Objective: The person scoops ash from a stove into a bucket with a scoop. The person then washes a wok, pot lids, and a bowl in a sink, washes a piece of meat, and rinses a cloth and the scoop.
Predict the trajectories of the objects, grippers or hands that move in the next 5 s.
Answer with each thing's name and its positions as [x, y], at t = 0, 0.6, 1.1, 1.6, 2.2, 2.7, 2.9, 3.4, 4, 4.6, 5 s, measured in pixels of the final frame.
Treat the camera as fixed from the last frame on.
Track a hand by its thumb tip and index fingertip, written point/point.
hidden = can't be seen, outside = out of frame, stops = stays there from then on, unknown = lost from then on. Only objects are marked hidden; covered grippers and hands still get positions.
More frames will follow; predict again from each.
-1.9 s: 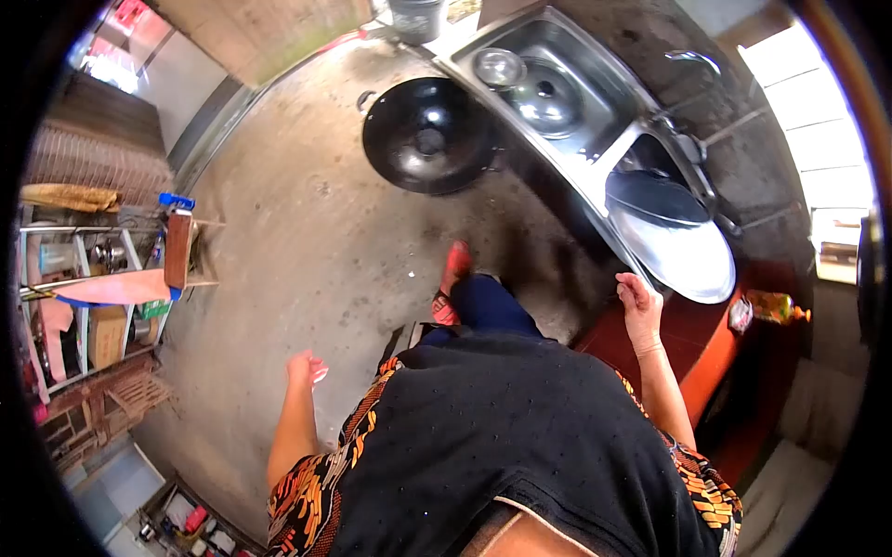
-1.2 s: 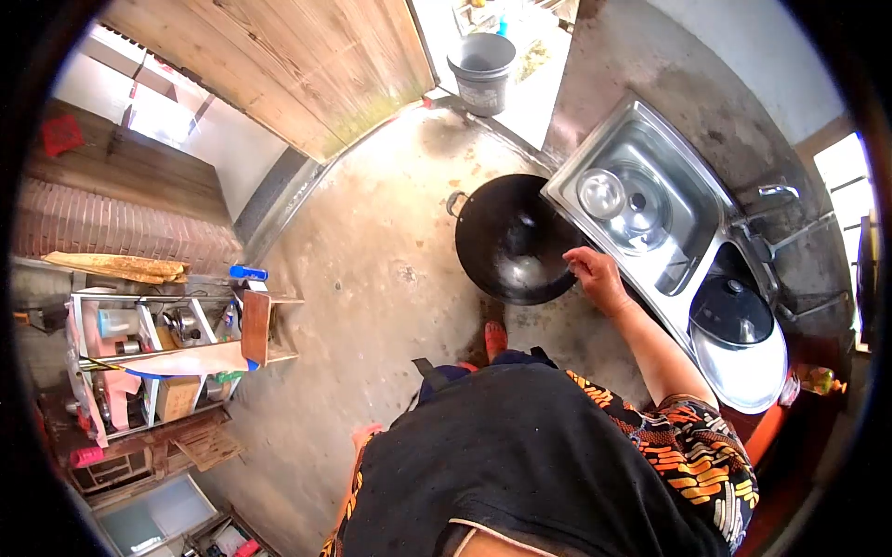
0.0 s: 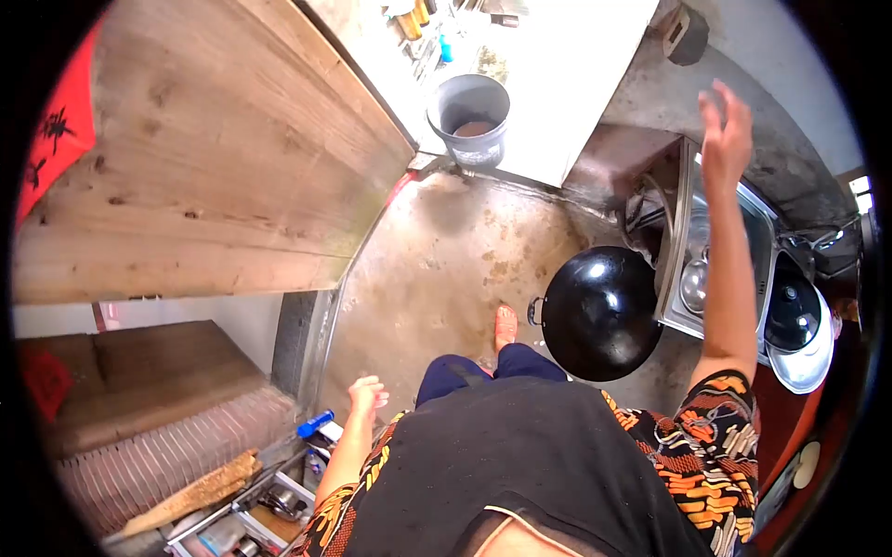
grey plastic bucket: [470, 120] [470, 120] [474, 128] [463, 139] [403, 210] [426, 252] [457, 286] [513, 359] [595, 420] [673, 398] [733, 394]
left hand: [377, 384]/[377, 378] [441, 182]/[442, 195] [458, 145]/[456, 149] [441, 133]/[436, 137] [358, 208]/[355, 208] [373, 271]/[372, 272] [396, 312]/[393, 312] [559, 395]/[556, 393] [644, 447]/[641, 447] [671, 433]/[669, 432] [743, 423]/[743, 423]
right hand: [702, 98]/[718, 84] [683, 23]/[695, 10] [679, 23]/[689, 6] [669, 17]/[684, 3] [492, 447]/[497, 442] [449, 523]/[451, 524] [513, 535]/[519, 534] [504, 545]/[508, 542] [723, 534]/[726, 531] [785, 498]/[783, 497] [798, 477]/[795, 477]

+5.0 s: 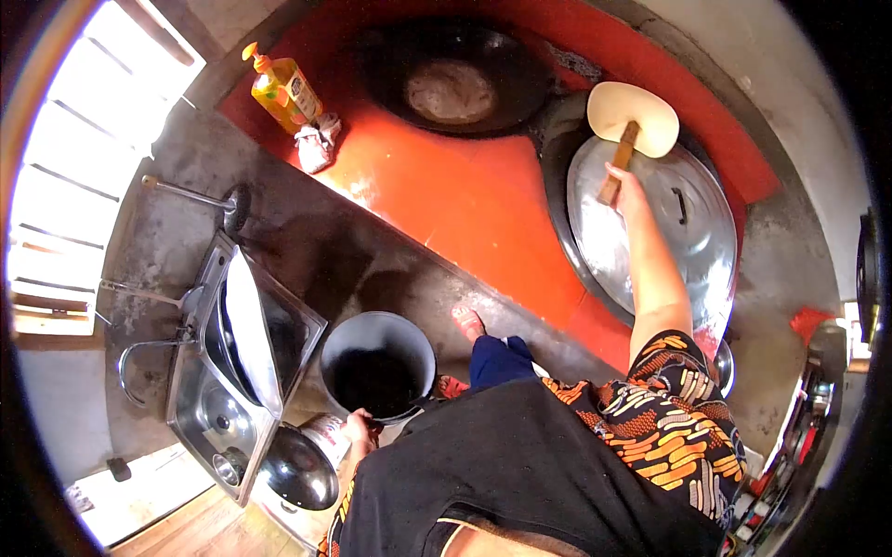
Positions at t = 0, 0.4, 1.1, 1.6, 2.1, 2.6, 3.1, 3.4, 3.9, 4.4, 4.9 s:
grey plastic bucket: [378, 366] [396, 328] [406, 308] [404, 307] [406, 314] [403, 308] [397, 306] [400, 308] [397, 304] [395, 294] [396, 279]
cream scoop with wooden handle: [631, 123] [617, 50] [450, 68] [448, 66] [477, 35] [462, 62] [454, 94] [455, 99] [455, 107] [446, 113] [426, 175]
left hand: [367, 414]/[364, 418] [376, 374]/[371, 376] [385, 353]/[373, 354] [386, 350]/[375, 351] [391, 356]/[381, 359] [390, 355]/[379, 357] [384, 353]/[375, 356] [382, 356]/[373, 359] [381, 349]/[368, 354] [380, 335]/[373, 340] [384, 317]/[379, 325]
right hand: [607, 163]/[606, 169] [612, 144]/[618, 121] [480, 108]/[475, 95] [461, 78]/[449, 77] [478, 41]/[461, 39] [472, 58]/[454, 55] [449, 73]/[446, 67] [449, 73]/[446, 70] [448, 74]/[445, 72] [424, 72]/[422, 76] [395, 153]/[390, 151]

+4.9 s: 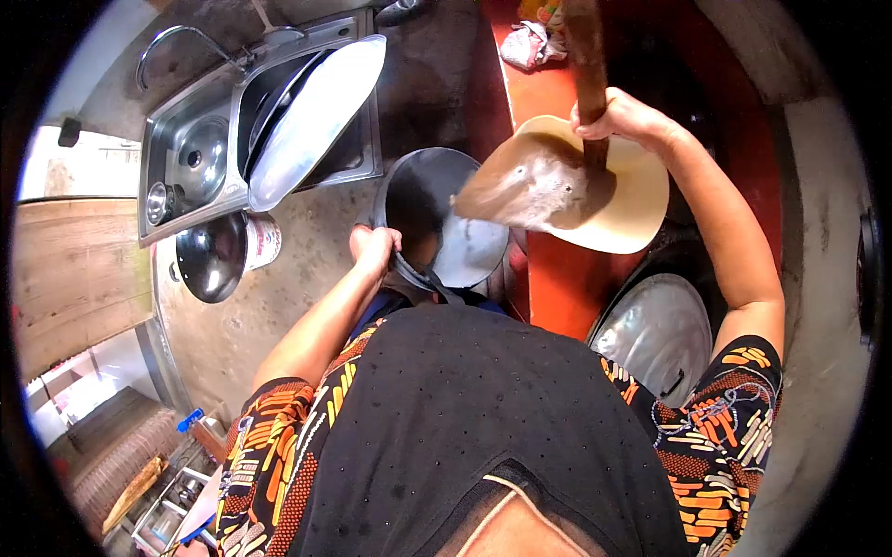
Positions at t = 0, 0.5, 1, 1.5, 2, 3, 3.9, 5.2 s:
grey plastic bucket: [440, 223] [445, 220] [433, 226] [402, 263] [415, 258] [472, 223] [413, 249] [471, 192]
cream scoop with wooden handle: [574, 181] [558, 200] [656, 159] [751, 157] [696, 149] [509, 161] [745, 148] [540, 109]
left hand: [392, 241]/[381, 244] [398, 237]/[389, 241] [376, 248]/[375, 251] [337, 294]/[327, 284] [353, 289]/[344, 277] [419, 219]/[412, 222] [355, 284]/[345, 276] [434, 213]/[424, 222]
right hand: [582, 136]/[580, 128] [513, 168]/[520, 148] [669, 127]/[667, 111] [747, 162]/[741, 144] [709, 165]/[704, 149] [504, 127]/[496, 123] [735, 153]/[733, 137] [557, 141]/[551, 126]

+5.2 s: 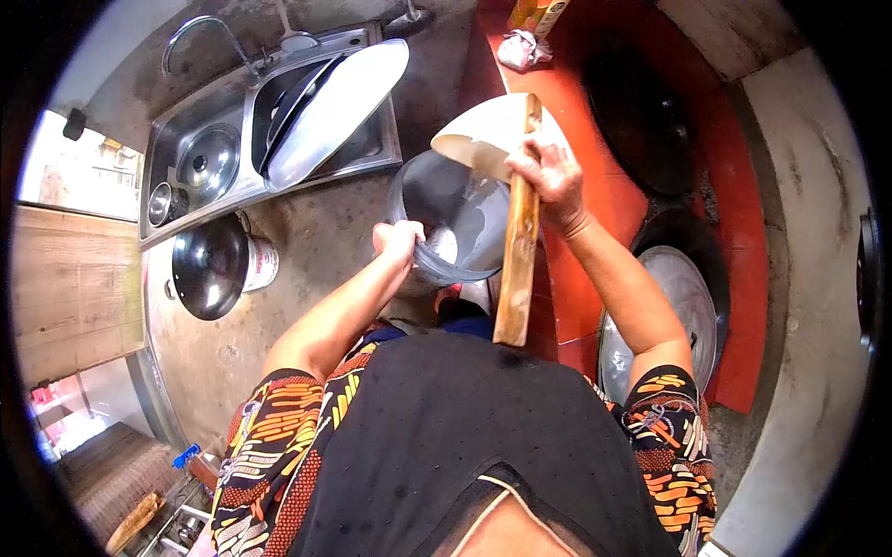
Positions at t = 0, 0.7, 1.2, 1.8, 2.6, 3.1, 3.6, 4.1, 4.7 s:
grey plastic bucket: [450, 216] [429, 257] [406, 271] [401, 277] [412, 281] [417, 284] [423, 277] [419, 283] [405, 304]
cream scoop with wooden handle: [505, 145] [636, 136] [651, 162] [657, 156] [703, 161] [699, 145] [667, 177] [660, 201] [423, 265]
left hand: [418, 234]/[409, 241] [379, 279]/[370, 275] [358, 299]/[348, 296] [357, 311]/[343, 305] [359, 312]/[349, 303] [366, 313]/[356, 302] [378, 307]/[365, 295] [382, 304]/[366, 293] [363, 314]/[350, 301]
right hand: [519, 171]/[513, 159] [661, 138]/[664, 127] [664, 192]/[663, 179] [662, 198]/[689, 170] [695, 188]/[706, 162] [686, 159]/[709, 148] [673, 193]/[680, 179] [699, 196]/[694, 190] [459, 363]/[488, 292]

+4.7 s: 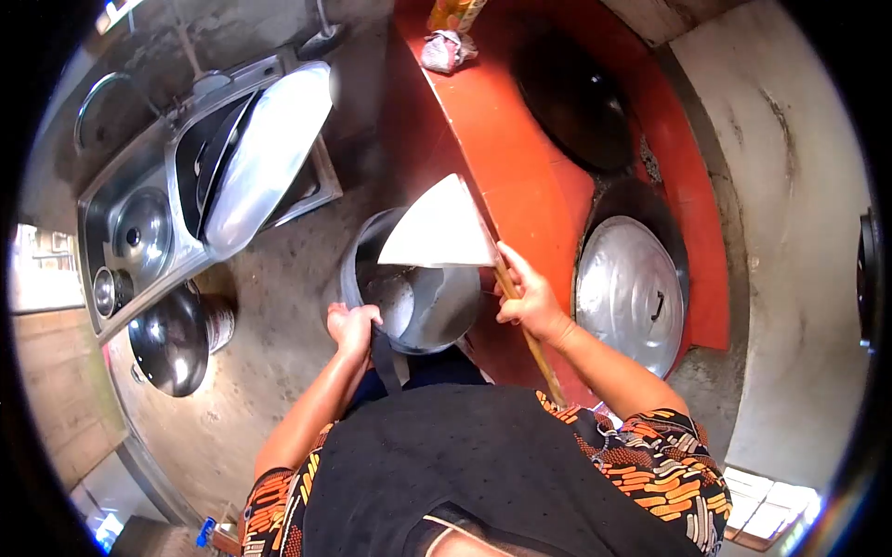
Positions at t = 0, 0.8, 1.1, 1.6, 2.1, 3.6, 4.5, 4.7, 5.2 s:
grey plastic bucket: [411, 290] [398, 269] [401, 267] [414, 257] [404, 284] [256, 466] [182, 459] [153, 432] [113, 360]
cream scoop with wooden handle: [449, 234] [592, 85] [587, 98] [590, 107] [461, 222] [560, 98] stops
left hand: [375, 314]/[355, 308] [374, 315]/[354, 317] [377, 313]/[353, 315] [384, 299]/[377, 304] [378, 316]/[363, 316] [276, 482]/[284, 485] [195, 480]/[202, 479] [165, 448]/[166, 450] [126, 378]/[128, 380]
right hand: [502, 312]/[501, 244] [609, 110]/[614, 103] [605, 125]/[606, 119] [604, 154]/[607, 150] [489, 296]/[489, 259] [430, 288]/[430, 280] [107, 316]/[114, 308] stops

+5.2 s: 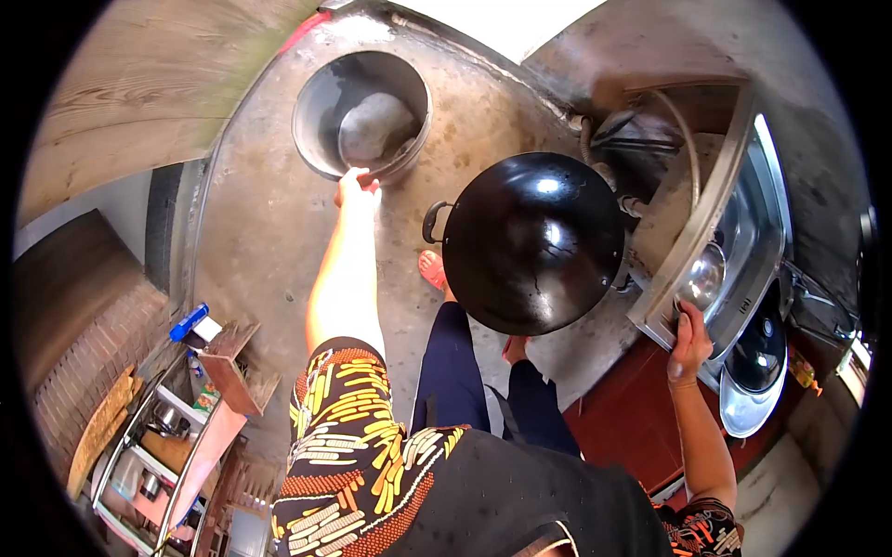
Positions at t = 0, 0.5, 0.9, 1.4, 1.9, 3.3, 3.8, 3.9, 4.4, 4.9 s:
grey plastic bucket: [362, 117] [389, 131] stops
steel pot lid with black knob: [708, 236] [708, 236] [708, 236] [702, 227] [686, 214] [736, 280] [737, 261] [732, 258] [709, 279] [683, 300]
black pot lid: [760, 348] [760, 348] [760, 348] [760, 348] [760, 348] [760, 348] [754, 351] [758, 359] [743, 322] [728, 260]
small steel bowl: [702, 274] [702, 274] [716, 301] [787, 389] [787, 389] [787, 389] [787, 389] [787, 389] hidden hidden
left hand: [364, 169]/[359, 173] [398, 189]/[403, 192] [687, 238]/[699, 205] [685, 245]/[667, 226] [674, 216]/[649, 203] [733, 252]/[725, 252] [729, 253]/[723, 246] [724, 248]/[718, 236] [711, 253]/[707, 239] [705, 264]/[698, 219]
right hand: [687, 316]/[685, 304] [681, 315]/[682, 304] [658, 260]/[650, 252] [711, 275]/[710, 270] [706, 250]/[702, 246] [764, 325]/[759, 325] [770, 334]/[769, 328] [775, 355]/[776, 343] [787, 352]/[798, 319] [766, 371]/[762, 381]

